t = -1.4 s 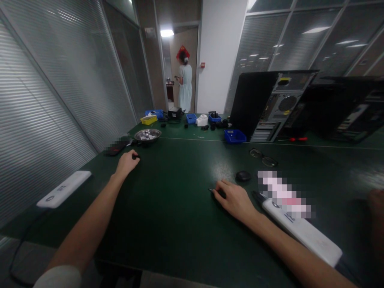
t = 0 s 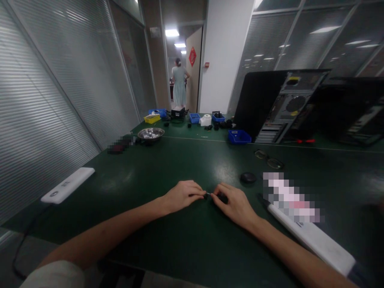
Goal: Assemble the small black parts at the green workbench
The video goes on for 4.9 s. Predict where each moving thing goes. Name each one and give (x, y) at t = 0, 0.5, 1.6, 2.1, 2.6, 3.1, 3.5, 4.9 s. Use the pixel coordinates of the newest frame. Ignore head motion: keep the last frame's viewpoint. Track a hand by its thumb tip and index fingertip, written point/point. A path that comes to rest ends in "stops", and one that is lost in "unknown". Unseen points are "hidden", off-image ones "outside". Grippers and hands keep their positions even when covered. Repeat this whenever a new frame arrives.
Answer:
small black part: (205, 196) (204, 194) (209, 193) (207, 197) (134, 156) (133, 155) hidden hidden
left hand: (202, 198)/(208, 196) (201, 197)/(208, 195) (201, 199)/(213, 190) (203, 199)/(212, 196) (138, 155)/(139, 152) (133, 154)/(134, 151) (132, 154)/(133, 151) (131, 156)/(133, 154)

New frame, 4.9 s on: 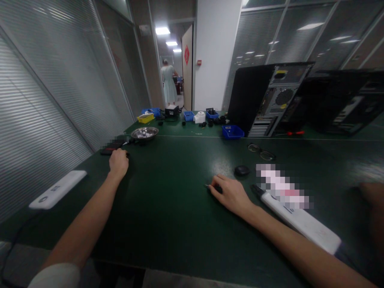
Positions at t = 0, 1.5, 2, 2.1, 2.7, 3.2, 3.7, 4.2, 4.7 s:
small black part: (127, 155) (200, 190) (201, 190) (201, 189) (201, 188) (184, 173) (139, 155) hidden hidden
left hand: (126, 156)/(127, 154) (198, 191)/(203, 188) (197, 192)/(204, 188) (197, 191)/(205, 186) (198, 191)/(206, 187) (181, 175)/(187, 169) (139, 154)/(140, 152) (139, 154)/(141, 153) (143, 155)/(143, 154)

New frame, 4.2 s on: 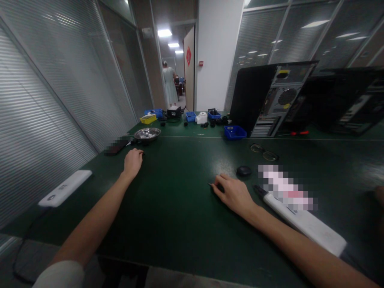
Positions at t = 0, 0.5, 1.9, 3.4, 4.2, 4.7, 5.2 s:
small black part: hidden (145, 156) (203, 188) (132, 156) (132, 156) hidden hidden
small black part: hidden hidden hidden hidden hidden (137, 153) (200, 190)
left hand: (142, 154)/(144, 153) (146, 156)/(146, 155) (199, 191)/(208, 185) (132, 156)/(134, 153) (131, 155)/(134, 154) (136, 153)/(138, 153) (198, 190)/(203, 191)

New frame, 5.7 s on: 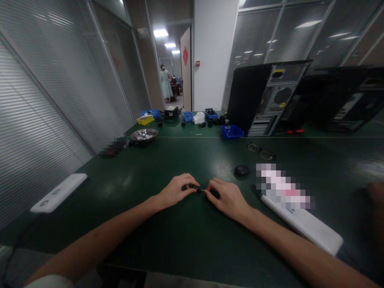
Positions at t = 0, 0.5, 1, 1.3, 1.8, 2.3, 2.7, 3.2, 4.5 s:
small black-handled metal-tipped tool: (209, 191) (207, 192) (209, 187) (211, 185) (211, 184) (211, 184) (211, 185) (211, 186) (209, 191)
small black part: (199, 190) (199, 192) (201, 187) (198, 188) (162, 159) (123, 157) hidden hidden hidden
small black part: hidden hidden hidden hidden hidden hidden hidden (124, 157) (199, 192)
left hand: (197, 191)/(201, 188) (197, 193)/(203, 191) (195, 190)/(206, 183) (196, 190)/(205, 187) (159, 161)/(164, 158) (123, 157)/(124, 155) (123, 157)/(123, 156) (123, 158)/(123, 157) (198, 194)/(200, 188)
right hand: (207, 192)/(210, 194) (204, 192)/(206, 193) (208, 188)/(210, 189) (211, 185)/(213, 188) (210, 184)/(212, 186) (210, 184)/(212, 186) (211, 185)/(213, 186) (211, 186)/(214, 188) (208, 191)/(211, 193)

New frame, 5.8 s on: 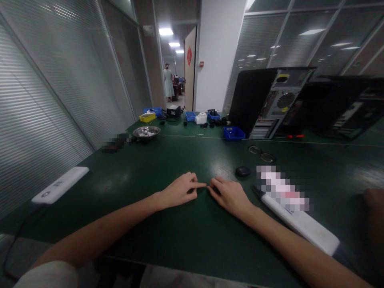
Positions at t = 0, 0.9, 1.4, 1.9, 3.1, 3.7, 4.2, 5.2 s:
small black part: (204, 188) (178, 165) (133, 153) (133, 152) hidden hidden hidden hidden
left hand: (198, 192)/(209, 184) (176, 167)/(180, 161) (135, 152)/(134, 150) (134, 152)/(135, 149) (133, 151)/(133, 151) (132, 152)/(134, 152) (132, 155)/(135, 153) (161, 155)/(160, 156)

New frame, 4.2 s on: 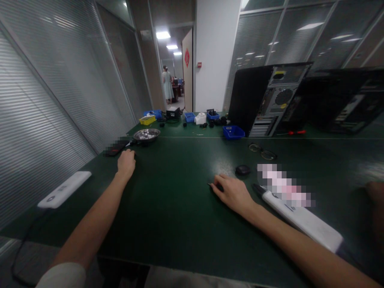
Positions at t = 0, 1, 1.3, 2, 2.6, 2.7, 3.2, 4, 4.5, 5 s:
small black part: hidden (162, 155) (203, 190) (202, 189) (202, 189) (203, 188) (204, 185) (148, 156) (137, 155) hidden
left hand: (133, 158)/(136, 156) (161, 157)/(160, 157) (202, 193)/(201, 191) (200, 192)/(203, 188) (201, 191)/(207, 188) (200, 191)/(208, 186) (199, 191)/(208, 183) (149, 157)/(152, 154) (138, 154)/(139, 152) (139, 155)/(140, 154)
right hand: (214, 185)/(217, 188) (214, 185)/(217, 188) (211, 187)/(214, 189) (209, 190)/(212, 192) (207, 189)/(208, 190) (208, 188)/(210, 189) (213, 187)/(216, 189) stops

